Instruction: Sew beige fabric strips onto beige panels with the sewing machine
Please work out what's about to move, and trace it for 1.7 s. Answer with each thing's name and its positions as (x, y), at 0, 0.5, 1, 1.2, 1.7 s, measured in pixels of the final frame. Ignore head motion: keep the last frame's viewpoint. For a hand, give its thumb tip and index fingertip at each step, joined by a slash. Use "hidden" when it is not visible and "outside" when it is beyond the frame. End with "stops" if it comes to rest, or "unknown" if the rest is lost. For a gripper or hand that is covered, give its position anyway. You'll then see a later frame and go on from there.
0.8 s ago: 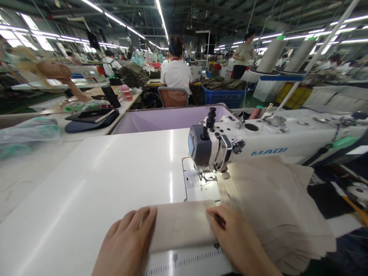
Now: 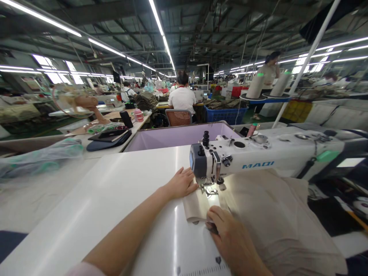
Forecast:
folded beige fabric piece: (197, 201) (197, 199) (196, 199) (196, 198) (194, 192)
right hand: (216, 227)/(206, 221) (214, 223)/(205, 220) (214, 222)/(206, 220) (214, 221)/(207, 220) (216, 220)/(205, 213)

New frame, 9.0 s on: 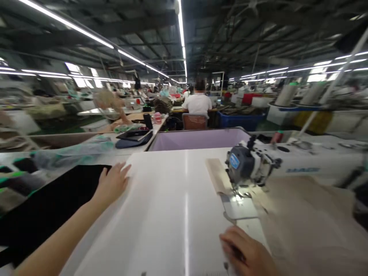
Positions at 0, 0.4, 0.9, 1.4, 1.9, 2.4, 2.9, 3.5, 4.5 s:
folded beige fabric piece: (219, 176) (222, 179) (221, 172) (219, 173) (212, 203) (214, 205) (214, 202) (211, 188) (210, 187)
small thread snips: (237, 252) (264, 245) (246, 214) (248, 218) (249, 214) (250, 223) (249, 223) (244, 208) (245, 220)
left hand: (126, 176)/(131, 167) (223, 206)/(232, 200) (234, 199)/(239, 195) (231, 197)/(236, 190) (248, 234)/(244, 223) (248, 234)/(253, 221) (249, 234)/(251, 216) (240, 208)/(239, 201) (236, 203)/(239, 195)
right hand: (228, 248)/(220, 246) (255, 239)/(247, 241) (254, 218)/(243, 212) (255, 220)/(244, 213) (256, 216)/(243, 208) (259, 225)/(245, 221) (254, 221)/(245, 221) (249, 204)/(241, 202) (253, 220)/(241, 212)

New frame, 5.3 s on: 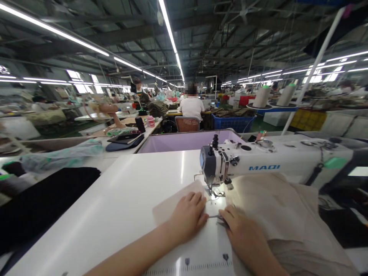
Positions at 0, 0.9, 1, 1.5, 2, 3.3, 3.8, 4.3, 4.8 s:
folded beige fabric piece: (178, 202) (193, 220) (193, 220) (187, 206) (187, 202) (190, 192) (188, 183) (188, 183) (185, 187)
small thread snips: (223, 222) (218, 247) (219, 246) (219, 225) (218, 222) stops
left hand: (206, 215)/(208, 203) (178, 207)/(175, 210) (183, 210)/(185, 212) (212, 212)/(216, 202) (213, 208)/(217, 197) (211, 214)/(216, 211) (208, 200)/(214, 196) stops
right hand: (233, 223)/(219, 216) (226, 250)/(212, 238) (229, 250)/(213, 239) (225, 227)/(213, 218) (223, 224)/(212, 216) (223, 219)/(211, 210) (221, 218)/(211, 210) (223, 224)/(212, 207) (223, 222)/(212, 209)

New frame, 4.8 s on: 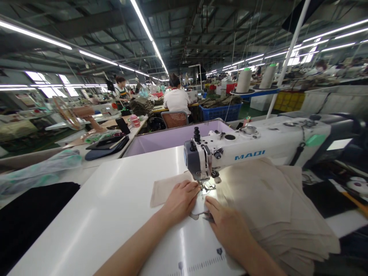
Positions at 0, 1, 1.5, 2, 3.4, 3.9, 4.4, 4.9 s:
folded beige fabric piece: (174, 189) (201, 220) (199, 207) (186, 194) hidden hidden hidden hidden
beige fabric piece with label: hidden hidden hidden (254, 192) (221, 220) (187, 253) (187, 253) (186, 231)
small thread snips: (209, 217) (206, 206) (220, 217) (234, 224) outside (227, 260) (217, 225) (236, 255)
left hand: (196, 197)/(203, 191) (199, 200)/(203, 196) (212, 246)/(209, 214) (184, 223)/(194, 210) (192, 226)/(203, 228) outside (158, 274)/outside (160, 238)/(169, 233)
right hand: (215, 218)/(204, 205) (212, 206)/(204, 204) (227, 220)/(212, 211) (235, 224)/(222, 214) (239, 274)/outside (229, 255)/(212, 252) (220, 227)/(208, 210) outside/(210, 239)

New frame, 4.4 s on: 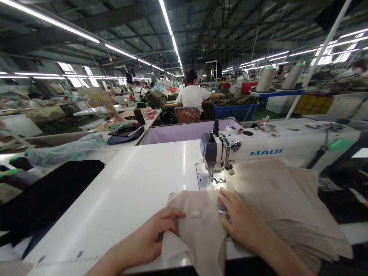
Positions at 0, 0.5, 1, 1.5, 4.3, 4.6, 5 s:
beige fabric piece with label: (195, 230) (197, 211) (200, 207) (196, 209) (200, 218) (197, 216) (194, 215)
small thread snips: (224, 212) (243, 236) (232, 205) (228, 206) (232, 214) (229, 210) (229, 210)
left hand: (172, 240)/(178, 245) (175, 212)/(182, 211) (173, 202)/(171, 214) (173, 206)/(175, 215) (167, 212)/(175, 212) (170, 207)/(175, 215) (170, 206)/(173, 212)
right hand: (227, 214)/(216, 198) (233, 267)/(219, 221) (219, 200)/(220, 196) (219, 199)/(221, 190) (218, 210)/(217, 211) (216, 204)/(215, 208) (218, 205)/(215, 209)

